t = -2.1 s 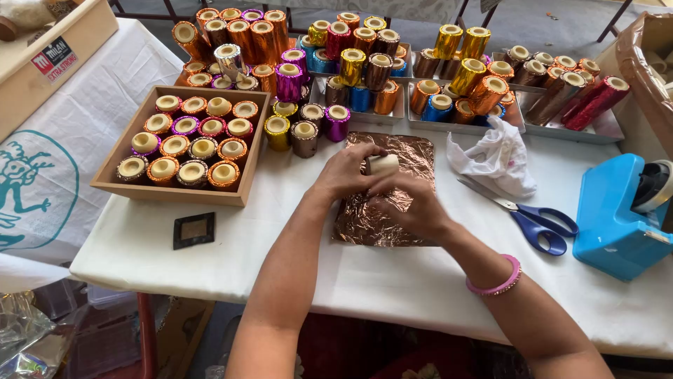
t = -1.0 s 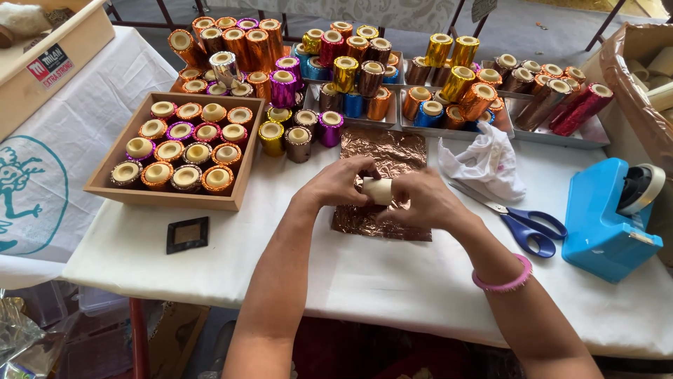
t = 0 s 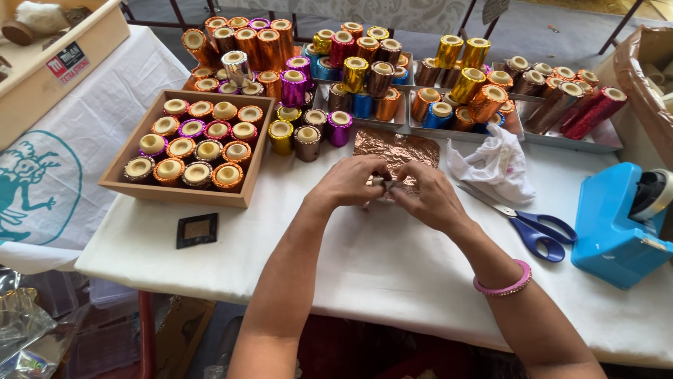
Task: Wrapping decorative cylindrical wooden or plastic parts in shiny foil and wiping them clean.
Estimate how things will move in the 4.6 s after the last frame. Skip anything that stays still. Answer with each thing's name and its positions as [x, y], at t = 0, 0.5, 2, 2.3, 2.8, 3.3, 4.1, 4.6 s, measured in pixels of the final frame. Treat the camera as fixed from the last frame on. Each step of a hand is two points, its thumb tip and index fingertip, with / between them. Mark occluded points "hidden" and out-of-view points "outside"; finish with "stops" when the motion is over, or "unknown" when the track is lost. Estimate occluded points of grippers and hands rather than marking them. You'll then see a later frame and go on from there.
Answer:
copper and silver foil sheet: [393, 166] [401, 168] [393, 169] [396, 176] [390, 169] [386, 177] [389, 179] [397, 189]
left hand: [381, 191]/[382, 176] [358, 187]/[368, 167] [393, 193]/[384, 183] [395, 184]/[384, 181] [390, 180]/[384, 178] [381, 196]/[377, 161] [387, 230]/[390, 189] [391, 218]/[388, 186]
right hand: [393, 193]/[400, 178] [389, 202]/[397, 170] [395, 207]/[407, 177] [423, 186]/[425, 170] [385, 214]/[391, 196] [389, 214]/[399, 186] [392, 212]/[404, 174] [411, 175]/[414, 171]

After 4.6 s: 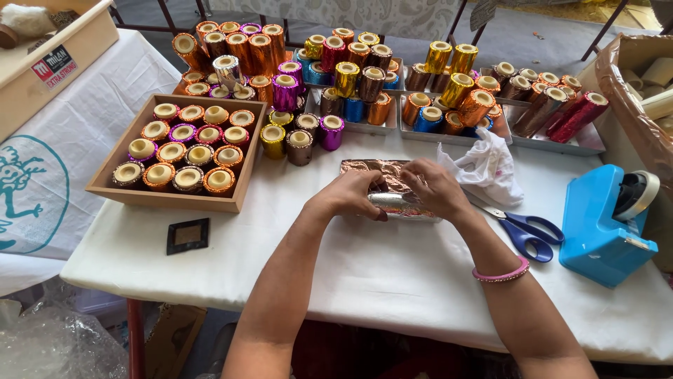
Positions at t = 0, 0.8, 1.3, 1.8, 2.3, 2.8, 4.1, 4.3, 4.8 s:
copper and silver foil sheet: [389, 189] [386, 196] [388, 196] [388, 199] [384, 180] [388, 178] [389, 169] [391, 168] [396, 169]
left hand: [383, 220]/[380, 187] [381, 225]/[380, 189] [386, 212]/[377, 193] [383, 218]/[381, 187] [385, 184]/[380, 168] [387, 182]/[383, 161] [387, 179]/[384, 168] [387, 179]/[385, 167] [376, 176]/[382, 171]
right hand: [402, 176]/[406, 173] [392, 204]/[390, 194] [391, 221]/[392, 196] [394, 207]/[392, 193] [391, 205]/[394, 179] [385, 204]/[392, 160] [397, 180]/[397, 177] [399, 180]/[397, 177] [592, 201]/[612, 190]

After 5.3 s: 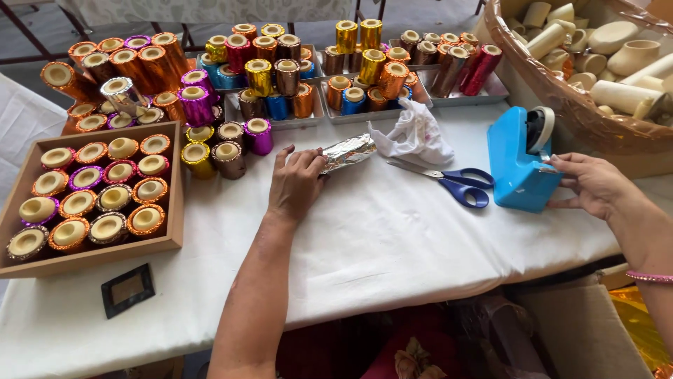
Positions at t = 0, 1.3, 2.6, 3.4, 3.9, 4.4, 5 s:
copper and silver foil sheet: [341, 156] [336, 159] [327, 164] [311, 144] [328, 158] [326, 159] [335, 164]
left hand: [323, 176]/[325, 159] [325, 179]/[320, 164] [327, 177]/[317, 150] [327, 155]/[280, 125] [334, 178]/[306, 134] [336, 180]/[304, 133] [338, 180]/[314, 130]
right hand: [556, 160]/[550, 163] [418, 180]/[416, 179] [325, 167]/[322, 143] [329, 171]/[344, 139] [335, 175]/[335, 139] [340, 165]/[352, 117] [335, 164]/[345, 129]

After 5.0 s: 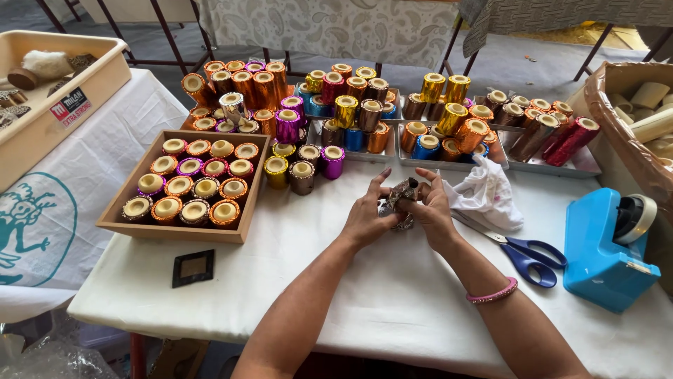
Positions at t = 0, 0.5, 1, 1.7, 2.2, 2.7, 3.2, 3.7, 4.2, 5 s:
left hand: [400, 218]/[387, 167] [398, 216]/[386, 170] [394, 197]/[389, 175] [393, 198]/[397, 190] [397, 206]/[396, 194] [398, 217]/[393, 199] [395, 211]/[387, 201] [389, 210]/[390, 197] [388, 200]/[388, 194] [390, 202]/[389, 191]
right hand: [400, 202]/[417, 172] [404, 200]/[413, 175] [410, 198]/[410, 177] [405, 198]/[403, 183] [401, 200]/[403, 196] [407, 200]/[401, 192] [403, 209]/[399, 203] [400, 208]/[398, 199] [404, 201]/[400, 196] [400, 201]/[399, 188]

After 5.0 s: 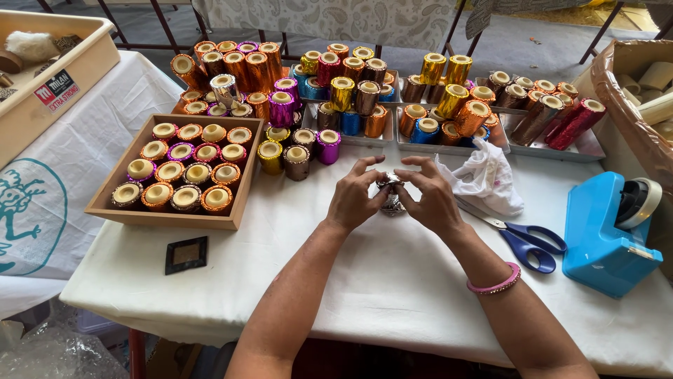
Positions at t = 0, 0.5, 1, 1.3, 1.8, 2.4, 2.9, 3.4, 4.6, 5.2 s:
left hand: [387, 188]/[386, 176] [390, 198]/[388, 188] stops
right hand: [398, 187]/[396, 173] [403, 194]/[397, 185] [393, 201]/[387, 176] [392, 200]/[399, 165] [397, 192]/[411, 170] [659, 239]/[648, 246] [642, 242]/[633, 242] [640, 265]/[641, 267] [396, 183]/[407, 164] [400, 193]/[403, 172]

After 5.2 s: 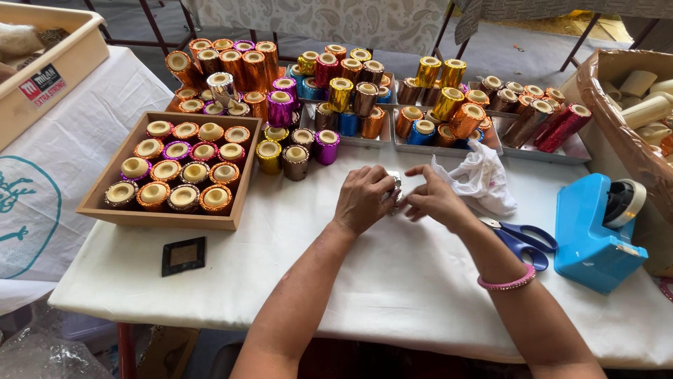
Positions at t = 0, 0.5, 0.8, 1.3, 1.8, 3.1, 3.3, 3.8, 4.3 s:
copper and silver foil sheet: [392, 192] [398, 189] [378, 169] [376, 176] [383, 180] [387, 178] [376, 169] [380, 170] [381, 177]
left hand: [398, 192]/[391, 186] [393, 193]/[390, 181] [379, 187]/[368, 153] [373, 184]/[370, 158] [365, 184]/[373, 162] [384, 193]/[376, 162] [384, 190]/[373, 161] [387, 196]/[371, 154] [384, 200]/[379, 167]
right hand: [404, 190]/[406, 170] [409, 170]/[412, 156] [399, 171]/[421, 147] [379, 194]/[388, 183] [375, 201]/[380, 181] [388, 192]/[392, 181] [402, 179]/[411, 172] [382, 194]/[381, 179] [383, 195]/[386, 187]

